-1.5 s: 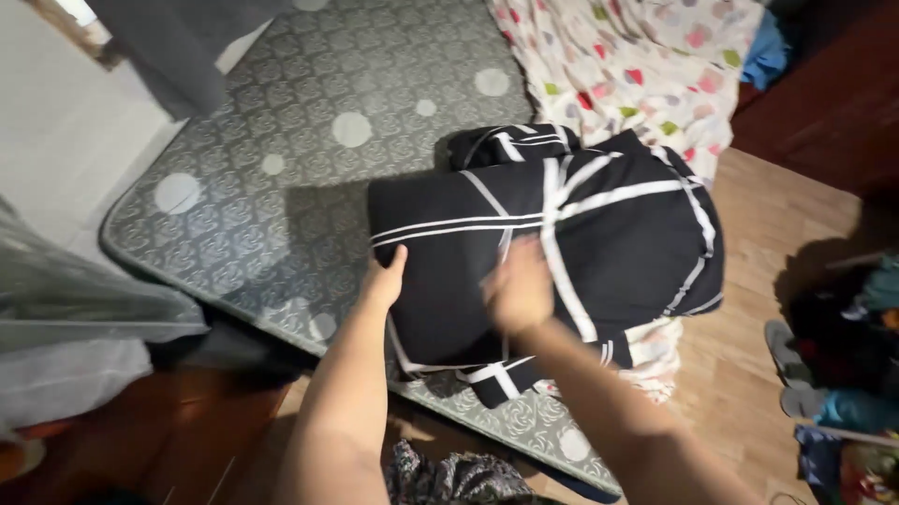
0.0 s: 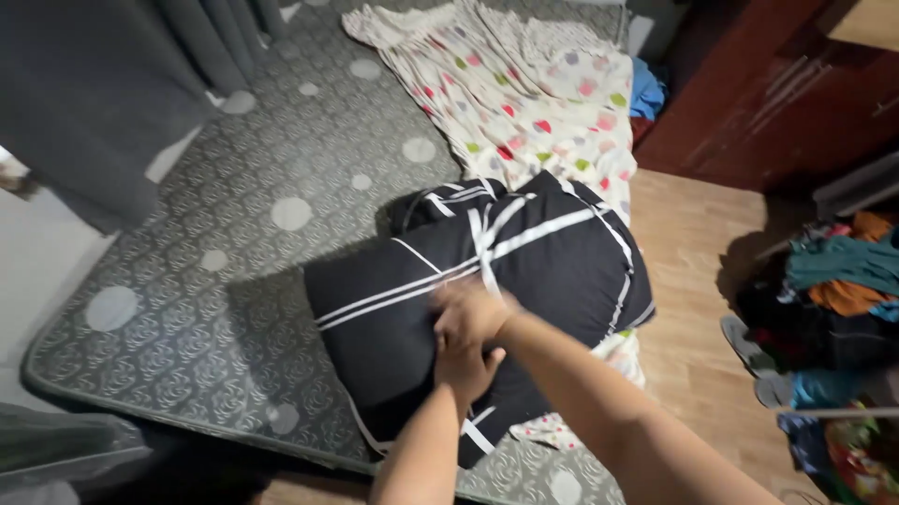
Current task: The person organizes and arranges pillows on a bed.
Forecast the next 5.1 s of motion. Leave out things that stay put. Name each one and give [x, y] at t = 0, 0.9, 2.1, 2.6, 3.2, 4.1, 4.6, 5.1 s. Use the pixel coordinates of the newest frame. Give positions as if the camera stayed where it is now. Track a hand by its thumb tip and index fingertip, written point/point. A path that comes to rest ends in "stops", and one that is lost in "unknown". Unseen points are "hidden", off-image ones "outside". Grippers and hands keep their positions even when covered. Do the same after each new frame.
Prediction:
black pillow with white lines: [478, 306] [486, 310] [493, 295] [517, 288] [518, 286] [523, 300] [528, 303] [516, 296]
left hand: [501, 354]/[476, 312] [425, 252]/[393, 224] [486, 382]/[484, 383] [497, 278]/[486, 251] [468, 291]/[442, 268] [471, 307]/[448, 282] [510, 343]/[504, 304] [501, 336]/[486, 297]
right hand: [444, 320]/[432, 290] [493, 246]/[487, 230] [567, 338]/[569, 346] [571, 245]/[576, 237] [448, 275]/[427, 294] [560, 207]/[579, 193] [498, 196]/[512, 184] [465, 228]/[426, 250]

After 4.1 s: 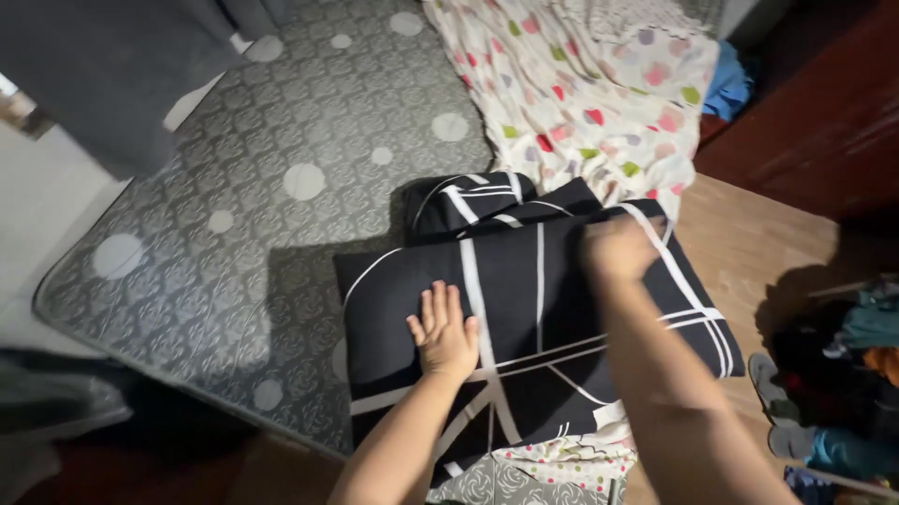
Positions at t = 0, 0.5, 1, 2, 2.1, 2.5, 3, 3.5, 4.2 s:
black pillow with white lines: [531, 325] [534, 337] [523, 324] [508, 309] [504, 306] [507, 312] [497, 310] [497, 310] [496, 319]
left hand: [472, 322]/[453, 290] [505, 377]/[506, 333] [497, 365]/[489, 318] [507, 310]/[490, 271] [504, 309]/[488, 271] [506, 311]/[489, 274] stops
right hand: [595, 226]/[621, 213] [525, 204]/[543, 191] [474, 248]/[428, 262] [592, 308]/[611, 273] [601, 310]/[606, 278] [614, 318]/[608, 288] [639, 232]/[653, 222] [625, 238]/[659, 215] [596, 254]/[605, 248]

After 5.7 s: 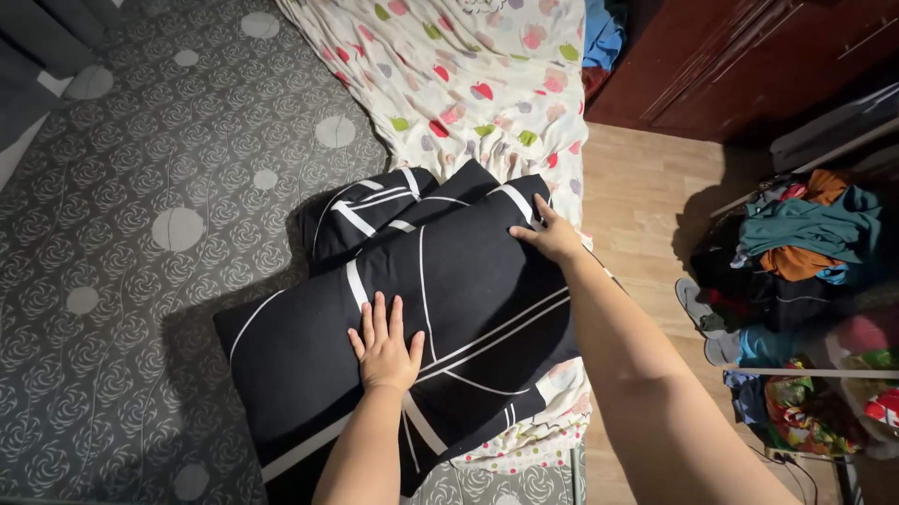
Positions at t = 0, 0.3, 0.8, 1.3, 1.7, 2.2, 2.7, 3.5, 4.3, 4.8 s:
black pillow with white lines: [410, 325] [413, 328] [413, 328] [415, 327] [416, 324] [415, 324] [415, 321] [426, 331] [430, 360] [428, 335]
left hand: [420, 332]/[398, 297] [421, 333]/[398, 298] [422, 334]/[399, 298] [420, 332]/[396, 297] [421, 328]/[398, 294] [421, 331]/[398, 295] [419, 325]/[396, 291] [405, 307]/[408, 286] [281, 349]/[264, 323] [403, 332]/[374, 291]
right hand: [515, 230]/[546, 191] [521, 229]/[538, 209] [560, 213]/[556, 216] [515, 320]/[501, 286] [548, 283]/[567, 245] [549, 276]/[554, 271] [557, 291]/[555, 269] [470, 398]/[474, 360] outside/[318, 498] [537, 329]/[518, 322]

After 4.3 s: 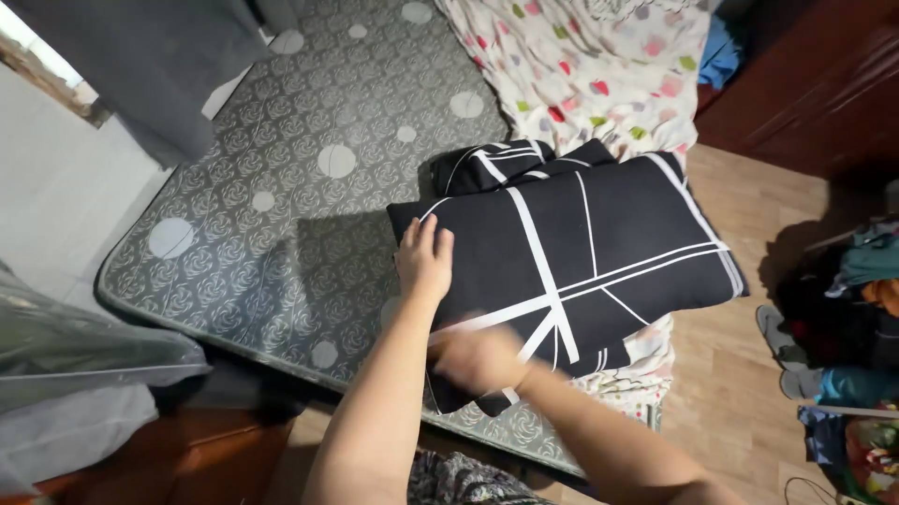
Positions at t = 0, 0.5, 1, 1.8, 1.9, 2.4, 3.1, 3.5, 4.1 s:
black pillow with white lines: [559, 264] [553, 261] [637, 212] outside hidden hidden hidden hidden hidden
left hand: [445, 232]/[430, 215] [533, 244]/[512, 210] [495, 217]/[452, 187] outside outside unknown
right hand: [461, 363]/[456, 352] [638, 276]/[615, 273] [629, 196]/[597, 192] outside outside unknown

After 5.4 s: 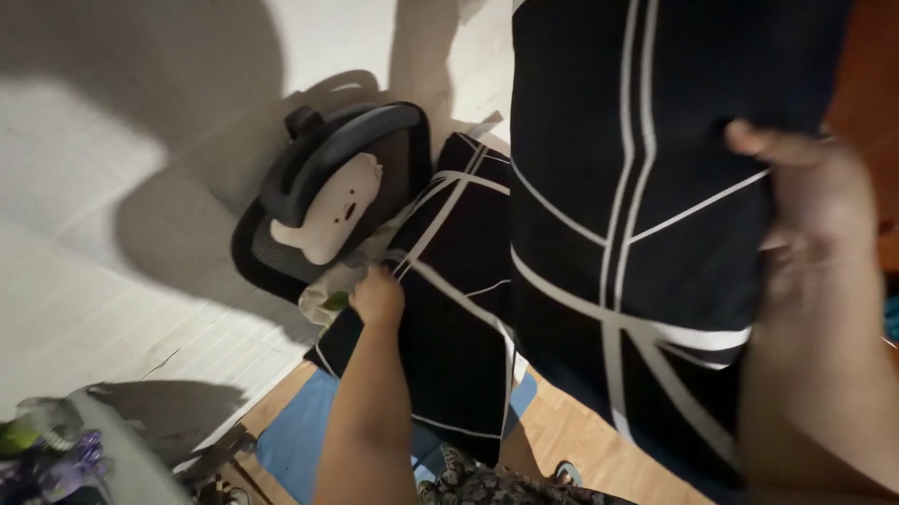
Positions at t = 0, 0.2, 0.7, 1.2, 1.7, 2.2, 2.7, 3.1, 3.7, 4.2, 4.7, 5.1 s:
black pillow with white lines: [646, 210] [638, 183] [497, 240] [402, 260] [391, 259] hidden hidden hidden hidden hidden hidden hidden
black pillow with white lines: [435, 295] [419, 282] hidden hidden hidden hidden hidden hidden hidden hidden hidden hidden
left hand: [386, 269]/[380, 272] [378, 225]/[372, 228] [360, 199]/[353, 187] [440, 266]/[412, 227] [649, 300]/[630, 259] outside outside outside outside outside outside outside
right hand: [729, 127]/[729, 100] [805, 71]/[763, 73] [634, 158]/[608, 146] [498, 266]/[498, 281] [655, 326]/[637, 321] outside outside outside outside outside outside outside

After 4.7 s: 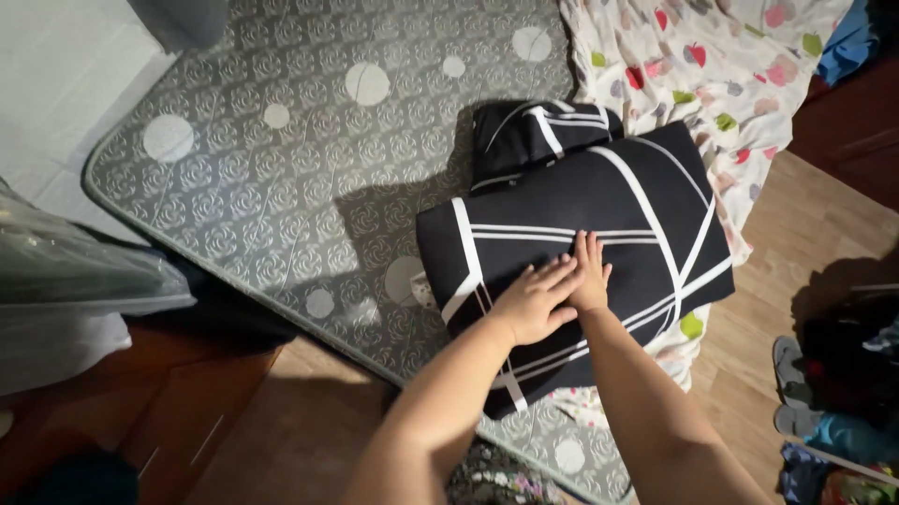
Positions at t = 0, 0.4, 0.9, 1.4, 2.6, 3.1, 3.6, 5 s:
left hand: [557, 304]/[563, 265] [498, 228]/[495, 195] [529, 243]/[522, 200] [429, 213]/[404, 186] [500, 329]/[516, 305] [502, 307]/[500, 308] [443, 251]/[440, 232] [472, 263]/[467, 251]
right hand: [560, 259]/[582, 232] [551, 263]/[573, 235] [547, 267]/[568, 237] [440, 370]/[446, 327] [513, 340]/[557, 298] [514, 341]/[555, 299] [478, 342]/[476, 335] [436, 365]/[442, 327]

